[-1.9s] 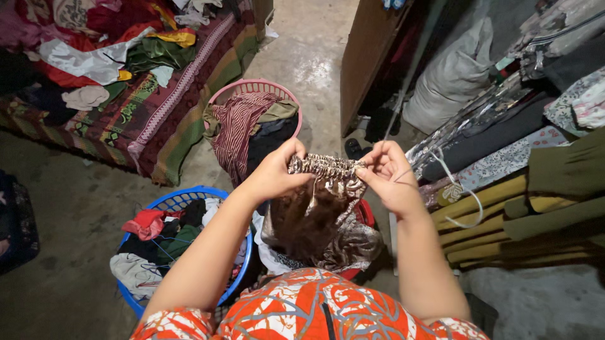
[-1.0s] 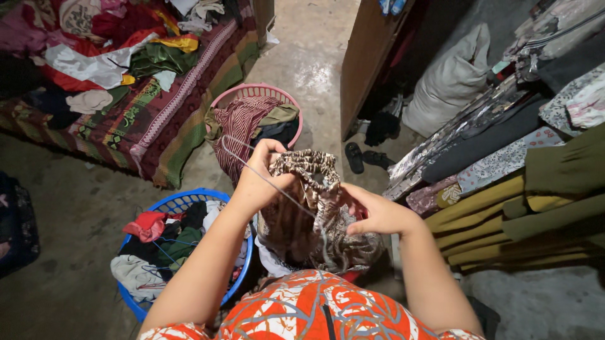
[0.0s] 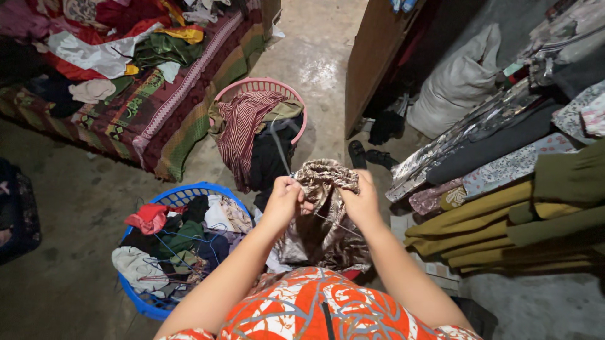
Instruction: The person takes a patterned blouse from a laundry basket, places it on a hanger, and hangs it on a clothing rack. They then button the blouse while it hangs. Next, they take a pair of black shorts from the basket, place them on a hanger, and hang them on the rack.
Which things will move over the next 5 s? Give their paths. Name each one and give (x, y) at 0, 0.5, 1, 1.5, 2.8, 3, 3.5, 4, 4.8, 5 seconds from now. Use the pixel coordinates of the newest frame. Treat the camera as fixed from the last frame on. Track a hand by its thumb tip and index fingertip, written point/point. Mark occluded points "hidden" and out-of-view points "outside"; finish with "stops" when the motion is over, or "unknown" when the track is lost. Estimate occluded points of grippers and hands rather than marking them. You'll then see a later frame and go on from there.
thin wire hanger: (307, 200) (315, 219) (305, 218) (291, 206) (310, 144) (317, 147) (332, 142) (332, 157) (339, 124) (342, 124)
brown batik skirt with elastic waist: (320, 203) (333, 181) (369, 164) (360, 175) (311, 192) (311, 190) (318, 195) (312, 191) (320, 183) (320, 182)
left hand: (299, 183)/(298, 183) (296, 203)/(296, 200) (282, 195)/(284, 197) (273, 176)/(274, 179) (269, 159)/(268, 160) (268, 153)/(264, 157) (283, 163)/(276, 162) (264, 143)/(255, 144) (313, 122)/(297, 127) (308, 122)/(296, 126)
right hand: (340, 183)/(344, 173) (380, 142)/(350, 140) (473, 119)/(437, 92) (446, 128)/(425, 112) (352, 144)/(346, 137) (364, 150)/(360, 145) (382, 153)/(379, 144) (381, 163)/(375, 159) (411, 120)/(420, 117) (382, 148)/(381, 143)

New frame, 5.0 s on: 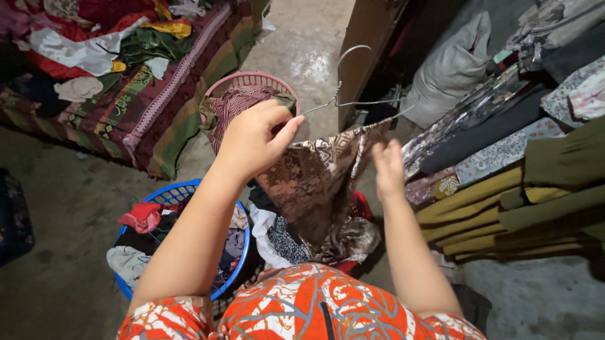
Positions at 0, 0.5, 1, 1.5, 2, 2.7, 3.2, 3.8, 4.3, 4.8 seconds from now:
thin wire hanger: (336, 121) (334, 139) (331, 134) (319, 141) (312, 151) (347, 64) (408, 52) (406, 112) (364, 116) (358, 141)
brown batik skirt with elastic waist: (314, 181) (331, 179) (327, 172) (317, 176) (281, 181) (305, 129) (310, 125) (292, 149) (373, 156) (339, 188)
left hand: (300, 120)/(288, 124) (293, 153)/(283, 160) (302, 155)/(298, 164) (316, 150)/(323, 148) (334, 151)/(333, 148) (270, 179)/(279, 181) (230, 152)/(249, 143) (176, 154)/(202, 138) (286, 174)/(277, 158) (292, 154)/(289, 153)
right hand: (379, 144)/(379, 139) (392, 135)/(389, 132) (360, 140)/(369, 133) (335, 161)/(333, 149) (332, 154)/(326, 124) (376, 28)/(362, 39) (452, 17)/(435, 25) (436, 83)/(427, 86) (374, 98)/(370, 98) (389, 124)/(389, 132)

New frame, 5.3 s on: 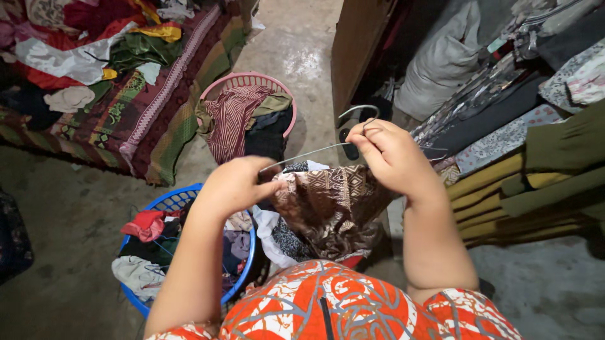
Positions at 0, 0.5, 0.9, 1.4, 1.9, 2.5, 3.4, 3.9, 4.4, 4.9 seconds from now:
thin wire hanger: (345, 157) (319, 150) (310, 138) (313, 144) (328, 131) (339, 182) (264, 180) (258, 188) (263, 188) (271, 176)
brown batik skirt with elastic waist: (331, 203) (312, 193) (306, 183) (304, 189) (319, 188) (331, 198) (289, 172) (280, 180) (285, 192) (287, 215)
brown patterned satin blouse: (354, 241) (354, 241) (354, 241) (354, 241) (354, 241) (354, 241) (342, 199) (335, 197) (332, 172) (454, 104)
left hand: (282, 187)/(274, 173) (244, 185)/(239, 185) (232, 178)/(224, 184) (236, 179)/(228, 183) (241, 156)/(234, 141) (343, 177)/(330, 171) (258, 183)/(259, 180) (244, 200)/(258, 198) (244, 185)/(295, 149) (291, 116)/(321, 110)
right hand: (355, 142)/(356, 144) (458, 116)/(453, 109) (393, 138)/(391, 136) (362, 143)/(370, 117) (384, 128)/(384, 128) (362, 184)/(360, 179) (357, 219)/(360, 220) (356, 219)/(359, 221) (343, 148)/(340, 148) (534, 244)/(518, 253)

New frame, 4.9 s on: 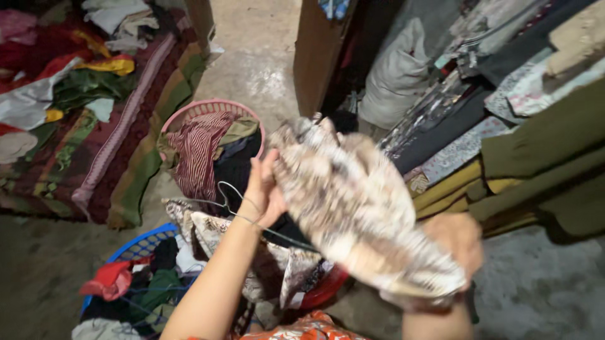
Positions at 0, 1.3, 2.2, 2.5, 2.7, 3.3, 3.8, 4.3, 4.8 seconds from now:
thin wire hanger: (241, 224) (221, 282) (231, 262) (227, 267) (236, 272) (249, 269) (236, 274) (246, 276) (242, 275)
brown batik skirt with elastic waist: (260, 260) (257, 293) (256, 288) (252, 293) (255, 294) (263, 291) (259, 295) stops
brown patterned satin blouse: (354, 212) (354, 203) (298, 217) (298, 234) (301, 240) (307, 238) (304, 244) (304, 242) (303, 239)
left hand: (254, 165)/(283, 154) (303, 213)/(309, 211) (289, 188)/(292, 193) (289, 200)/(279, 187) (302, 212)/(294, 202) (292, 200)/(292, 205) (302, 210)/(299, 208) (293, 206)/(288, 209) (276, 196)/(280, 198)
right hand: (469, 272)/(460, 280) (369, 163)/(364, 161) (304, 219)/(299, 202) (306, 197)/(305, 197) (305, 199)/(304, 200) (307, 211)/(307, 206) (306, 211)/(309, 206) (301, 207)/(301, 201) (310, 222)/(307, 206)

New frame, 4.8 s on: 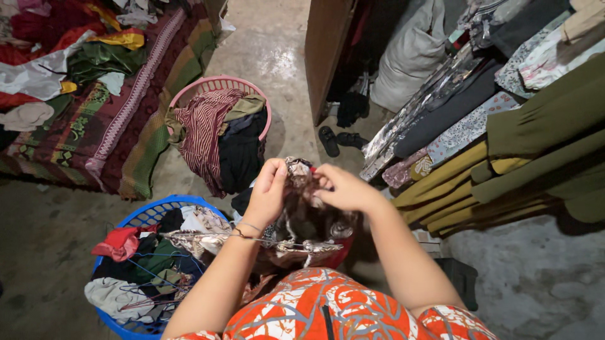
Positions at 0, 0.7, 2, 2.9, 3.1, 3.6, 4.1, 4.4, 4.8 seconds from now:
thin wire hanger: (253, 241) (245, 235) (247, 241) (255, 241) (252, 241) (252, 243) (246, 244) (243, 247) (240, 249)
brown batik skirt with elastic waist: (269, 260) (266, 254) (269, 260) (271, 258) (271, 258) (268, 260) (263, 262) (260, 263) (258, 266)
brown patterned satin blouse: (310, 208) (289, 193) (306, 213) (311, 209) (310, 209) (300, 206) (287, 206) (294, 209) (286, 211)
left hand: (285, 167)/(288, 170) (268, 158)/(276, 158) (303, 182)/(302, 182) (300, 180)/(296, 179) (302, 183)/(301, 182) (284, 169)/(284, 169) (273, 164)/(272, 164) (285, 181)/(282, 181) (269, 179)/(271, 181)
right hand: (317, 193)/(314, 178) (296, 203)/(297, 191) (305, 185)/(311, 182) (309, 179)/(311, 179) (310, 178)/(310, 181) (310, 194)/(313, 179) (294, 188)/(296, 191) (293, 178)/(292, 181) (279, 183)/(275, 181)

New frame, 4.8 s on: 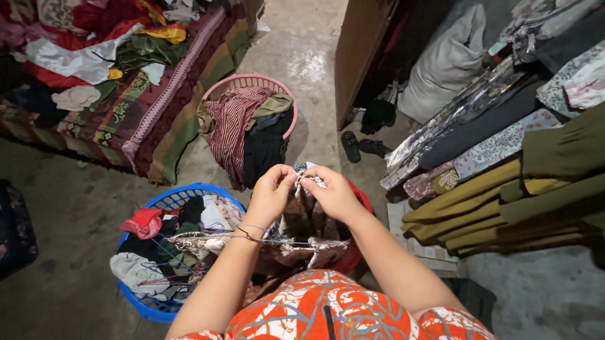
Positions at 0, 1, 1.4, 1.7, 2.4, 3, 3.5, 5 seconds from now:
thin wire hanger: (257, 241) (223, 247) (233, 251) (238, 248) (231, 240) (232, 237) (242, 239) (230, 237)
brown batik skirt with elastic waist: (272, 260) (245, 260) (255, 264) (257, 264) (252, 255) (252, 255) (259, 257) (254, 252)
brown patterned satin blouse: (306, 210) (261, 202) (281, 208) (288, 208) (275, 198) (279, 202) (296, 208) (288, 205)
left hand: (294, 176)/(295, 178) (247, 166)/(247, 168) (269, 179)/(269, 180) (272, 176)/(273, 178) (263, 159)/(265, 159) (262, 166)/(262, 157) (285, 180)/(283, 183) (279, 172)/(282, 174)
right hand: (303, 182)/(300, 179) (273, 181)/(274, 184) (276, 175)/(275, 179) (281, 178)/(278, 178) (279, 201)/(274, 185) (282, 188)/(281, 194) (294, 177)/(292, 181) (306, 190)/(302, 171)

